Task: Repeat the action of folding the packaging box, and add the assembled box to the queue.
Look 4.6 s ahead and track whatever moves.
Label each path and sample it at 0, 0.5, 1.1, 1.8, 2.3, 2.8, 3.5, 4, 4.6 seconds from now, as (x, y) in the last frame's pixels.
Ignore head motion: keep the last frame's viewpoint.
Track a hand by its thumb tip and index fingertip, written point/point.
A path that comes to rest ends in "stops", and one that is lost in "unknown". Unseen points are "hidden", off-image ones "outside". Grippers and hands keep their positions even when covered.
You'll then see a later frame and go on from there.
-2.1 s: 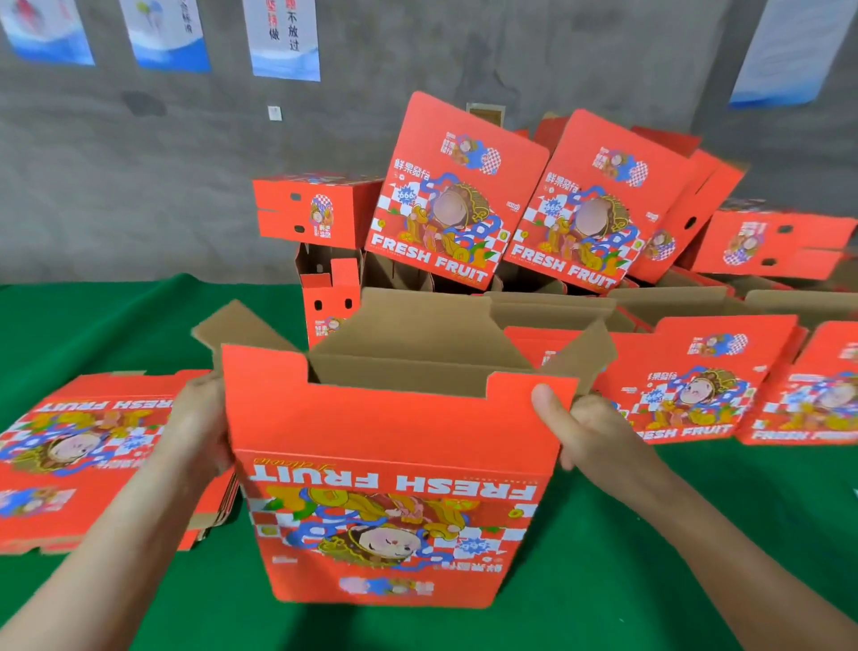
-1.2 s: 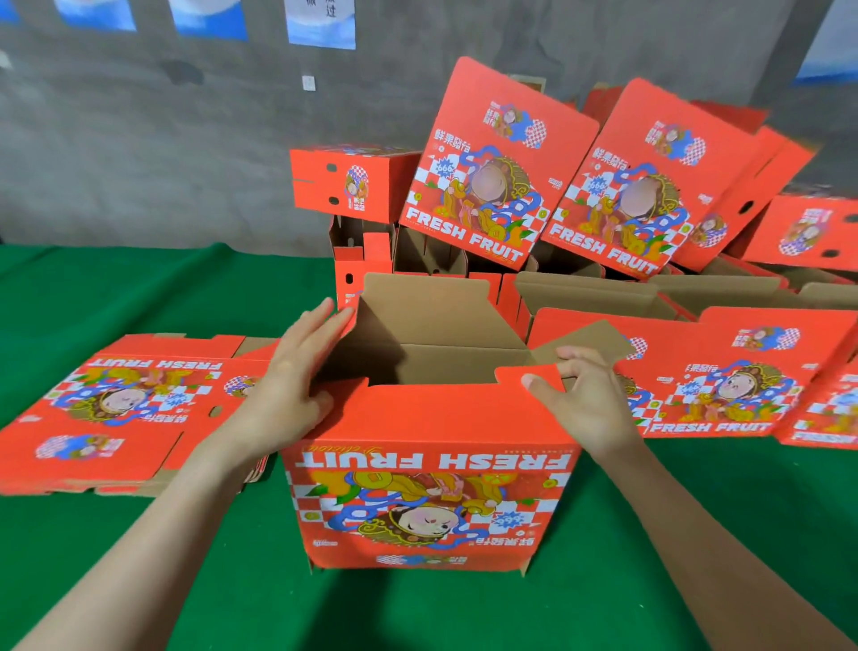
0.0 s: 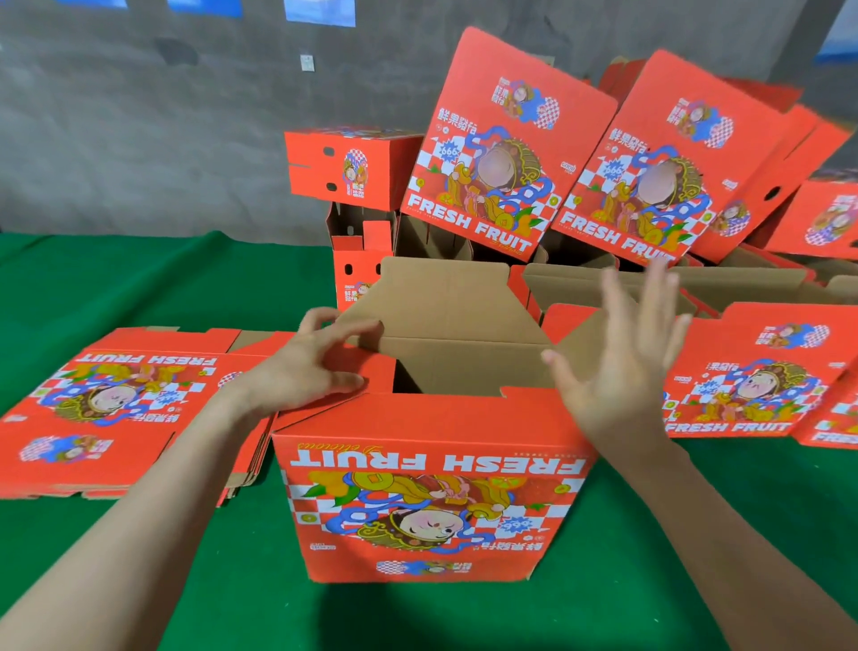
red Fresh Fruit cardboard box: (432, 436) (434, 447) (436, 456) (436, 456) (401, 402) (367, 349) (446, 210) (727, 153) outside
left hand: (363, 380)/(382, 322) (363, 372)/(361, 327) (392, 388)/(382, 318) (391, 373)/(385, 324) unknown
right hand: (550, 346)/(612, 269) (524, 384)/(517, 393) (505, 382)/(506, 333) (507, 372)/(507, 339) unknown

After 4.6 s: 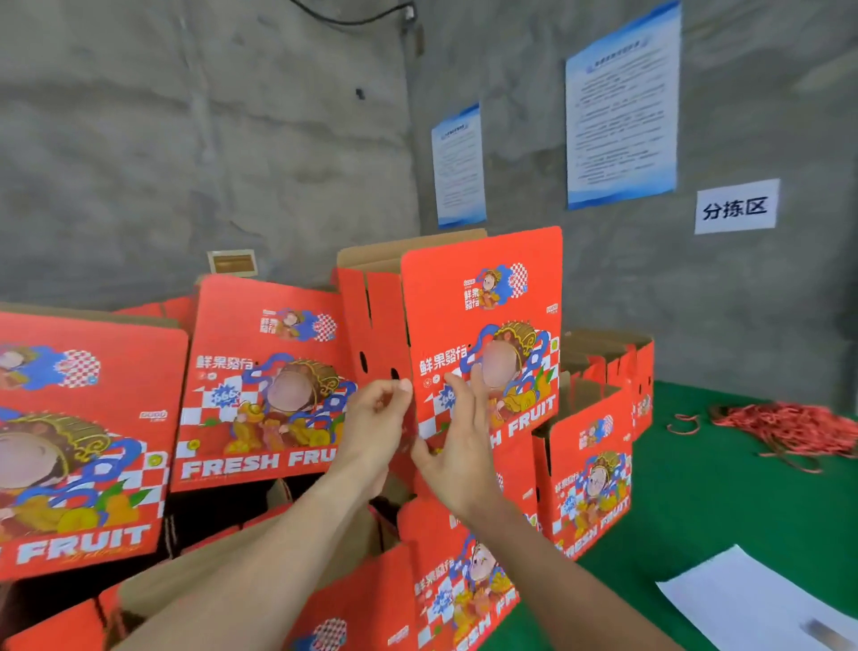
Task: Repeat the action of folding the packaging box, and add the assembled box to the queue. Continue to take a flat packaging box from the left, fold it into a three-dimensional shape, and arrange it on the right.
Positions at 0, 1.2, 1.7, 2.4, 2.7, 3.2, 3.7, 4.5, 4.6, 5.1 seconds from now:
red Fresh Fruit cardboard box: (459, 342) (515, 341) (515, 341) hidden hidden hidden hidden hidden hidden (388, 442)
left hand: (408, 380)/(419, 396) (420, 479)/(423, 524) (421, 483)/(419, 519) outside unknown
right hand: (416, 435)/(442, 372) (482, 375)/(515, 323) (494, 380)/(517, 328) (173, 571)/(191, 580) outside outside outside outside outside unknown

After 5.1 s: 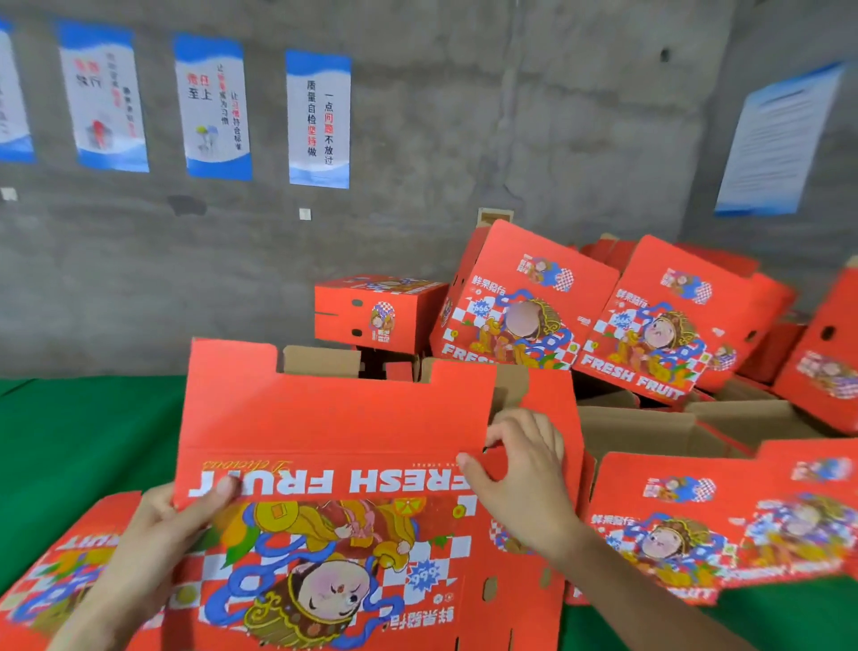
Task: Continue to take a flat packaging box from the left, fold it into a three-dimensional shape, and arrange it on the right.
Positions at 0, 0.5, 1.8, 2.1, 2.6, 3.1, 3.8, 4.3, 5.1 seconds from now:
red Fresh Fruit cardboard box: (369, 523) (472, 551) (551, 601) (507, 582) (506, 617) (501, 614) (497, 610) (493, 609) (493, 616)
left hand: (234, 488)/(255, 490) (352, 530)/(361, 523) (464, 504)/(472, 517) (377, 514)/(401, 534) (318, 558)/(344, 593) (396, 568)/(385, 533) (407, 575)/(398, 471) (435, 535)/(450, 490) (432, 527)/(440, 486)
right hand: (461, 456)/(483, 451) (552, 460)/(546, 450) (691, 511)/(651, 491) (671, 509)/(650, 510) (625, 527)/(646, 546) (623, 547)/(634, 488) (534, 552)/(523, 489) (554, 554)/(550, 486) (604, 541)/(591, 534)

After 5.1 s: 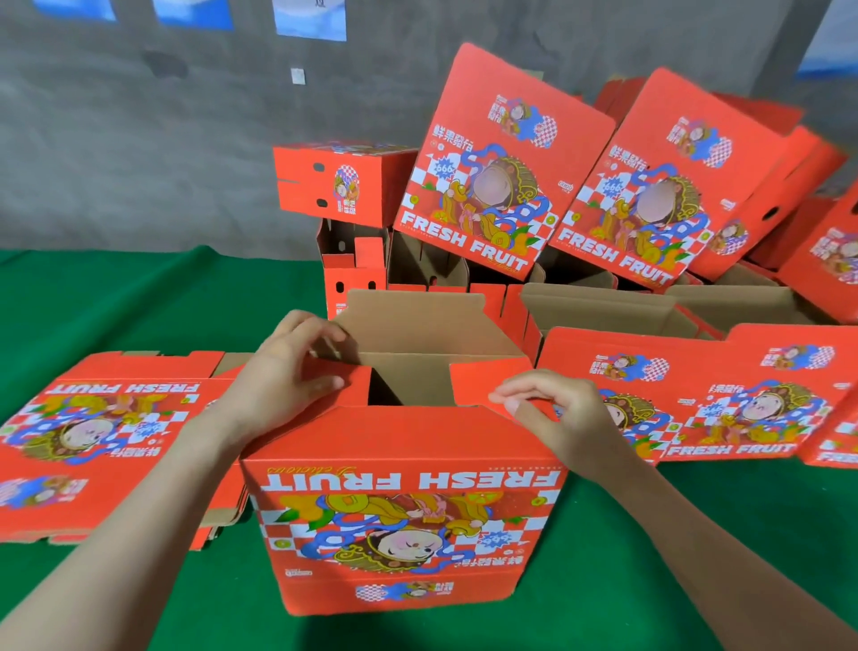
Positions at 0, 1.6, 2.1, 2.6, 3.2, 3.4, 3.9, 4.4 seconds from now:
red Fresh Fruit cardboard box: (405, 463) (409, 475) (386, 405) (362, 335) (409, 226) (499, 145) (677, 206) (837, 220)
left hand: (339, 382)/(346, 343) (288, 331)/(287, 326) unknown
right hand: (508, 402)/(494, 395) (515, 341)/(510, 336) unknown

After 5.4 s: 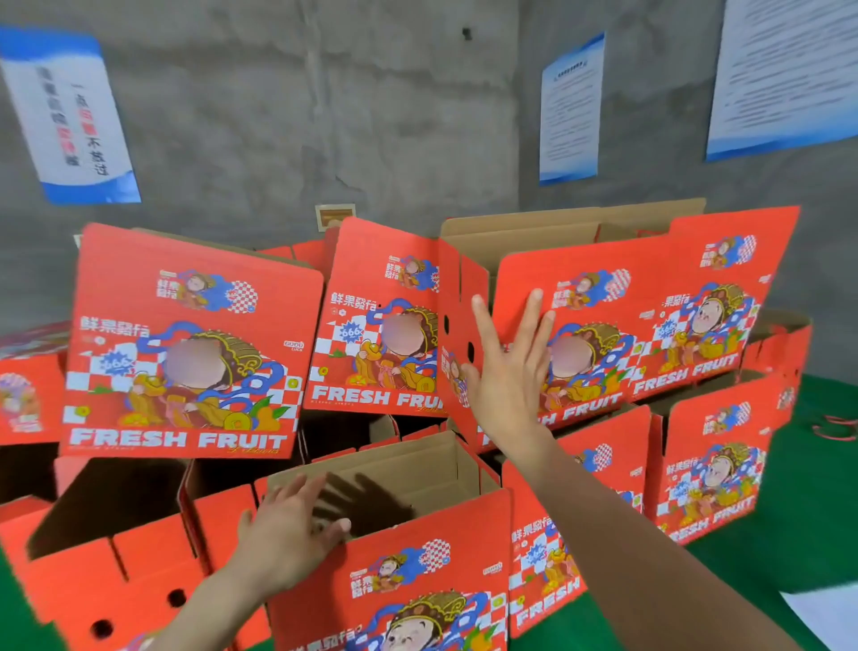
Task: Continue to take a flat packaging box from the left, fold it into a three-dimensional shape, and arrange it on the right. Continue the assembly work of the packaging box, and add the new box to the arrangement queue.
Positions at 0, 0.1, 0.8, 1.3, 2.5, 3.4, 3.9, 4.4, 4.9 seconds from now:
red Fresh Fruit cardboard box: (556, 336) (557, 335) (585, 343) (618, 351) (633, 364) hidden hidden hidden hidden
left hand: (349, 511)/(324, 461) (337, 514)/(312, 468) (324, 521)/(303, 485) (330, 522)/(308, 494) (328, 532)/(307, 496) outside outside outside unknown
right hand: (463, 362)/(483, 294) (464, 364)/(485, 292) (510, 366)/(521, 278) (516, 367)/(556, 294) (484, 347)/(514, 253) outside outside outside outside

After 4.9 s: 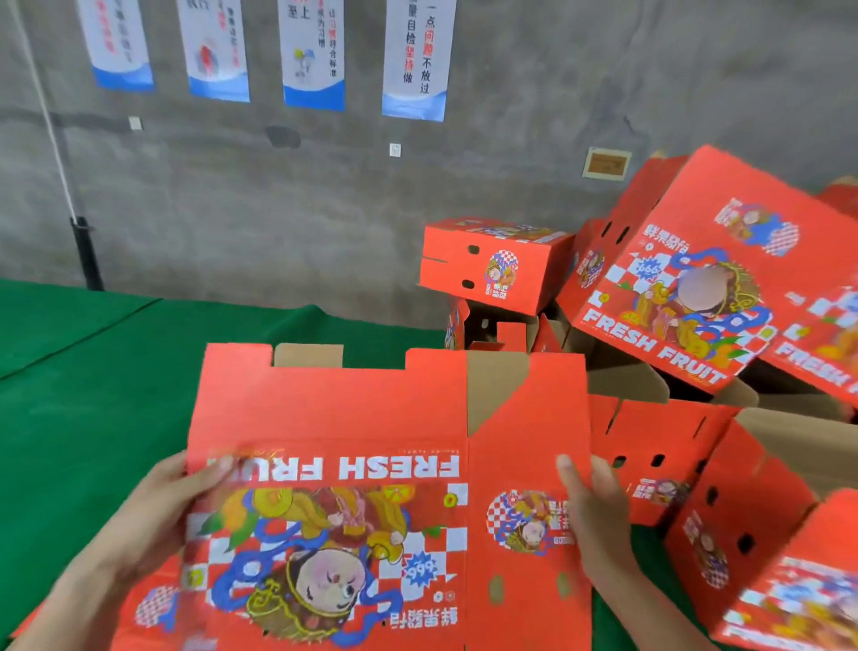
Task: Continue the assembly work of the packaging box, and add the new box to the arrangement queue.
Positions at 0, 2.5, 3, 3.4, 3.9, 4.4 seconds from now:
red Fresh Fruit cardboard box: (389, 517) outside outside outside outside outside
right hand: (562, 455)/(559, 464) outside outside outside outside outside

